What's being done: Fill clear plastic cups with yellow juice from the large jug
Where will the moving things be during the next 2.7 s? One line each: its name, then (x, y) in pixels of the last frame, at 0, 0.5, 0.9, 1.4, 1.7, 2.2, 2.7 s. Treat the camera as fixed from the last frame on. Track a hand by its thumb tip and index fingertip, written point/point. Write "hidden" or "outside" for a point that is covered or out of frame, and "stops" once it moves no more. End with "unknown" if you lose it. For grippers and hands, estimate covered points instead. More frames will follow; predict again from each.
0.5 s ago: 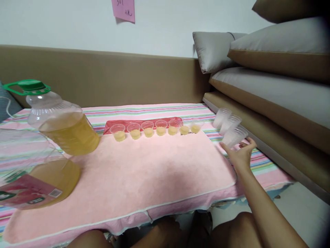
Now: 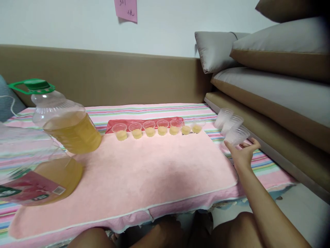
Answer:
stack of clear plastic cups: (237, 136) (237, 135) (191, 142) (172, 143) stops
right hand: (224, 142)/(249, 140) (222, 142)/(246, 137) (183, 153)/(202, 137) (163, 158)/(182, 139) stops

